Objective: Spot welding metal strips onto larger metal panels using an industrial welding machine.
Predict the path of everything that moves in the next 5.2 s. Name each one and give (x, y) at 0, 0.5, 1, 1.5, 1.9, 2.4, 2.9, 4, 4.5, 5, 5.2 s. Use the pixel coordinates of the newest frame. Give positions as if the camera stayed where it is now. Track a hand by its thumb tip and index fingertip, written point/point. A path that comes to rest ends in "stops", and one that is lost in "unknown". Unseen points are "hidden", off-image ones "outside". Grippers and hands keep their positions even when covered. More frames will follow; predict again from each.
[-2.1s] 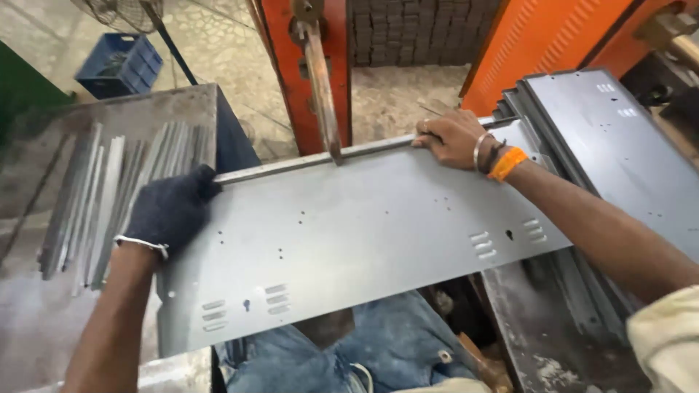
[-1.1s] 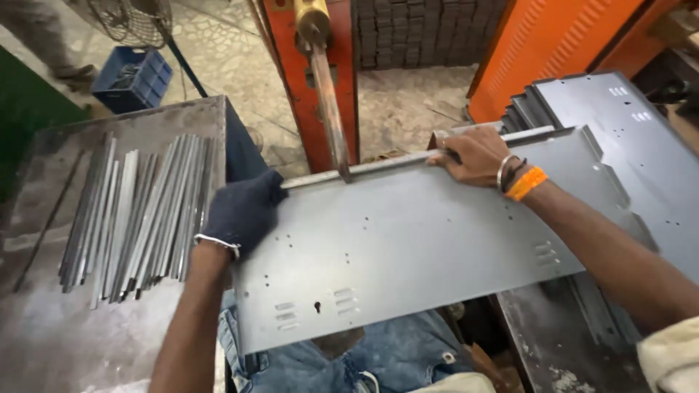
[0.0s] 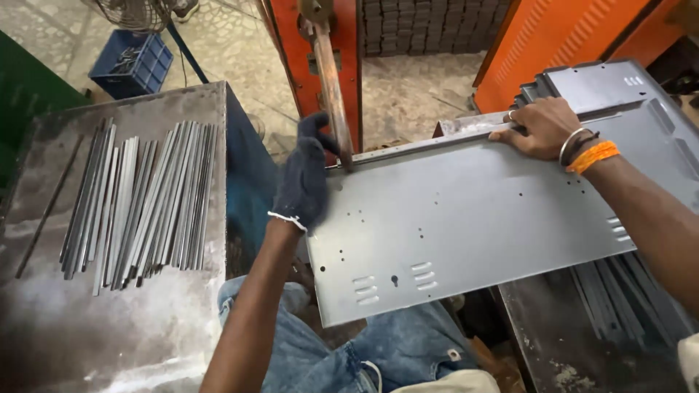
louvered metal panel: (497, 210) (409, 222) (313, 260) (291, 270) (228, 298) (213, 296) (263, 360) (273, 374) (217, 391) outside (131, 359)
long metal spacer bar: (475, 132) (403, 137) (314, 168) (310, 171) (257, 184) (238, 197) (290, 244) (304, 260) (431, 221) (317, 266) (317, 280)
thin metal strip: (475, 139) (403, 144) (314, 174) (325, 174) (268, 187) (250, 200) hidden hidden hidden hidden hidden
left hand: (312, 139)/(324, 119) (270, 175)/(261, 164) (210, 205)/(197, 180) (324, 179)/(302, 182) (271, 198)/(247, 200) (247, 213)/(225, 213) (300, 257)/(271, 262) (309, 283)/(286, 270) (207, 324)/(207, 321) (126, 359)/(117, 351) (257, 283)/(270, 277)
right hand: (492, 138)/(518, 133) (427, 140)/(442, 124) (395, 151)/(414, 147) (384, 158)/(403, 155) (374, 164)/(378, 153) (386, 165)/(376, 164) (389, 229)/(383, 198) (331, 255)/(332, 243) (437, 231)/(441, 218) (342, 272)/(347, 261) (349, 281)/(356, 270)

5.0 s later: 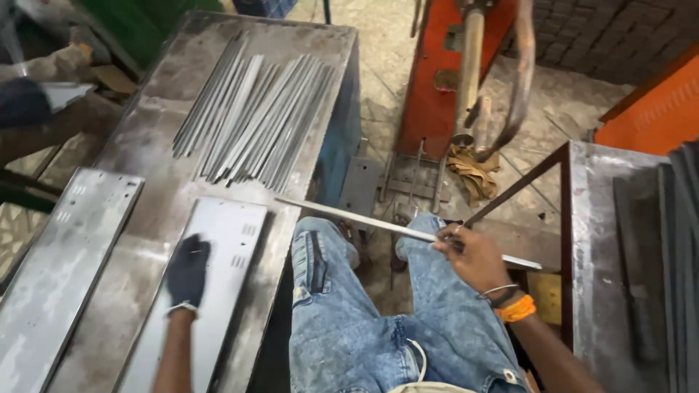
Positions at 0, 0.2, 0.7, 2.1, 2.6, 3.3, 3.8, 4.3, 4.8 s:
louvered metal panel: (199, 311) (224, 243) stops
louvered metal panel: outside outside outside (632, 193) (529, 191) (503, 155) (478, 151) stops
long metal spacer bar: (410, 231) (407, 244) outside (693, 153) (660, 187) (508, 101) (515, 88) (525, 88) (527, 90)
left hand: (210, 249)/(203, 239) (343, 227)/(353, 226) (573, 251)/(575, 255) (554, 211)/(546, 187) (453, 186)/(445, 159) (383, 118)/(386, 57) (303, 37)/(305, 36) (287, 185)/(282, 187) (288, 179)/(284, 182)
right hand: (434, 246)/(441, 238) (439, 257)/(448, 250) outside (667, 209)/(651, 192) (664, 204)/(643, 204) (509, 107)/(510, 96) (521, 95)/(522, 94) (532, 97)/(536, 95) (530, 97)/(530, 91)

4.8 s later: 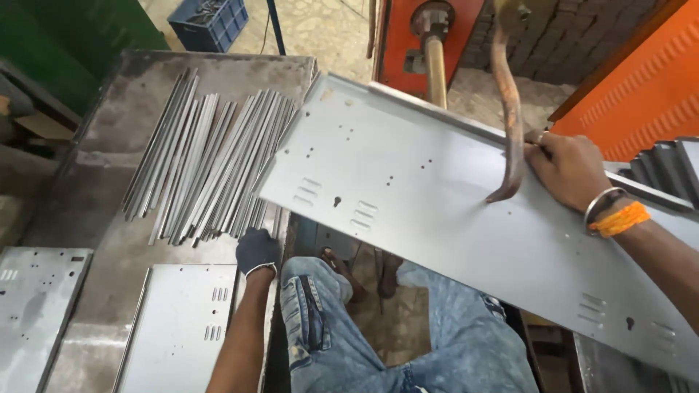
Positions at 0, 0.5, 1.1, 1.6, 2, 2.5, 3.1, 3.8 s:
louvered metal panel: (491, 213) (462, 217) (463, 223) (474, 225) (483, 224) (477, 222) (484, 224) (487, 229)
long metal spacer bar: (524, 140) (471, 135) (478, 139) (487, 139) (485, 144) (483, 141) (484, 141) (493, 138)
thin metal strip: hidden (229, 256) (488, 199) (480, 148) (478, 151) (471, 149) (474, 149) (491, 145)
left hand: (269, 236)/(264, 240) (211, 308)/(215, 298) (337, 211)/(330, 196) (335, 159)/(331, 156) (327, 155)/(329, 130) (325, 152)/(327, 128) (331, 158)/(332, 126) (331, 160)/(333, 152)
right hand: (529, 148)/(527, 140) (478, 141)/(487, 136) (491, 136)/(498, 131) (494, 141)/(495, 136) (480, 151)/(490, 142) (474, 148)/(494, 139) (474, 149)/(492, 141) (612, 140)/(610, 129)

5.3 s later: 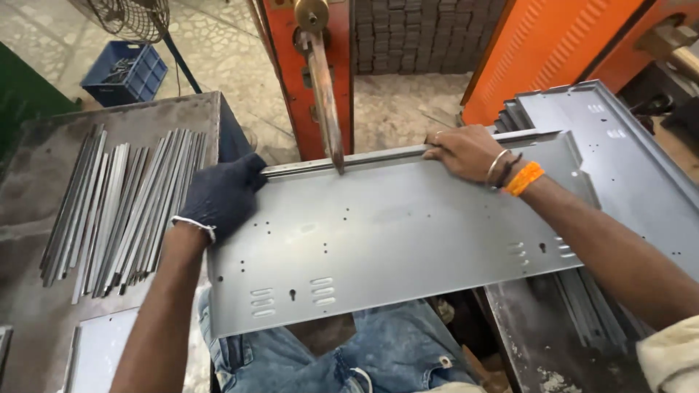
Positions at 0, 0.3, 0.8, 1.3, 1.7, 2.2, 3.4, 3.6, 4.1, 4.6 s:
louvered metal panel: (399, 231) (406, 224) (453, 215) (471, 211) (379, 231) (312, 252) (226, 291) (222, 283) (275, 346) (259, 372)
long metal spacer bar: (399, 151) (410, 150) (445, 140) (462, 143) (376, 152) (312, 168) (249, 195) (243, 192) (296, 248) (296, 255)
thin metal strip: (399, 157) (410, 155) (445, 146) (462, 150) (375, 157) (317, 173) (260, 199) (254, 195) hidden hidden
left hand: (258, 179)/(258, 171) (264, 185)/(265, 175) (297, 162)/(294, 160) (329, 168)/(325, 169) (222, 185)/(217, 182) (319, 179)/(305, 172) (265, 206)/(239, 211) (264, 206)/(239, 210) (315, 257)/(289, 253) (306, 278)/(284, 264)
right hand: (425, 153)/(434, 148) (435, 156)/(447, 154) (464, 142)/(479, 137) (486, 147)/(508, 144) (440, 145)/(442, 138) (365, 163)/(385, 165) (388, 170)/(379, 169) (379, 170)/(380, 171) (389, 244)/(380, 205) (384, 230)/(378, 206)

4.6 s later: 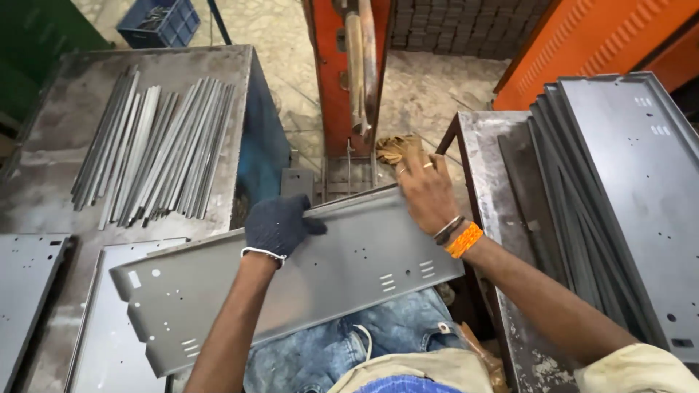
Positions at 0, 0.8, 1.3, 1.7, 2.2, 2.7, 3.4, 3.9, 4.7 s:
louvered metal panel: (295, 278) (184, 340) (138, 260) stops
louvered metal panel: (644, 186) (644, 186) (644, 186) (644, 186) (682, 215) (553, 169) (351, 156) (347, 128) (351, 118)
long metal spacer bar: (317, 207) (435, 201) (361, 235) (537, 218) (631, 227) (572, 142) (534, 113) (371, 86) (408, 74)
left hand: (324, 230)/(304, 215) (132, 292)/(134, 292) (244, 257)/(245, 244) (456, 220)/(460, 214) (548, 228)/(549, 230) (468, 189)/(464, 175) (273, 144)/(248, 121) (257, 115)/(254, 79) (201, 195)/(198, 200)
right hand: (403, 194)/(401, 169) (445, 207)/(454, 198) (392, 240)/(398, 237) (518, 214)/(535, 216) (585, 206)/(597, 202) (575, 162)/(577, 178) (520, 105)/(519, 105) (380, 85)/(394, 60) (418, 82)/(420, 75)

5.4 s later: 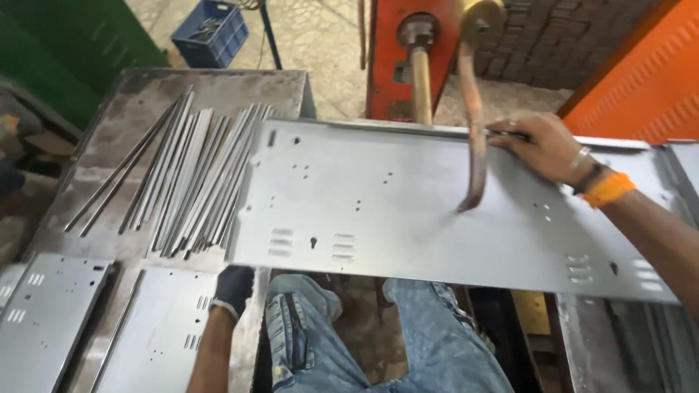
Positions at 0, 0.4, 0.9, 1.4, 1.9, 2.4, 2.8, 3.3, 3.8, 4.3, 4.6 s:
louvered metal panel: (448, 207) (429, 213) (439, 220) (452, 225) (441, 217) (444, 218) (442, 216) (444, 230) (486, 309) (490, 294) (519, 286)
long metal spacer bar: (481, 132) (446, 131) (451, 132) (455, 139) (445, 136) (442, 136) (449, 134) (447, 140) (483, 199) (490, 192) (512, 187)
thin metal strip: (242, 202) (210, 178) (437, 156) (448, 147) (439, 143) (440, 143) (442, 141) (446, 147) (482, 207) (488, 199) (508, 194)
left hand: (249, 270)/(249, 273) (101, 285)/(109, 281) (324, 176)/(316, 164) (293, 156)/(296, 149) (291, 154)/(286, 145) (281, 140)/(291, 125) (299, 153)/(305, 137) (298, 162)/(298, 156) (306, 221)/(310, 211) (323, 200)/(324, 185) (347, 197)/(352, 184)
right hand: (501, 139)/(492, 129) (472, 130)/(471, 126) (468, 132)/(458, 128) (476, 143)/(470, 132) (473, 138)/(472, 136) (464, 138)/(455, 128) (464, 138)/(458, 131) (492, 143)/(501, 141) (523, 205)/(535, 201) (514, 202)/(525, 189) (515, 190)/(531, 189)

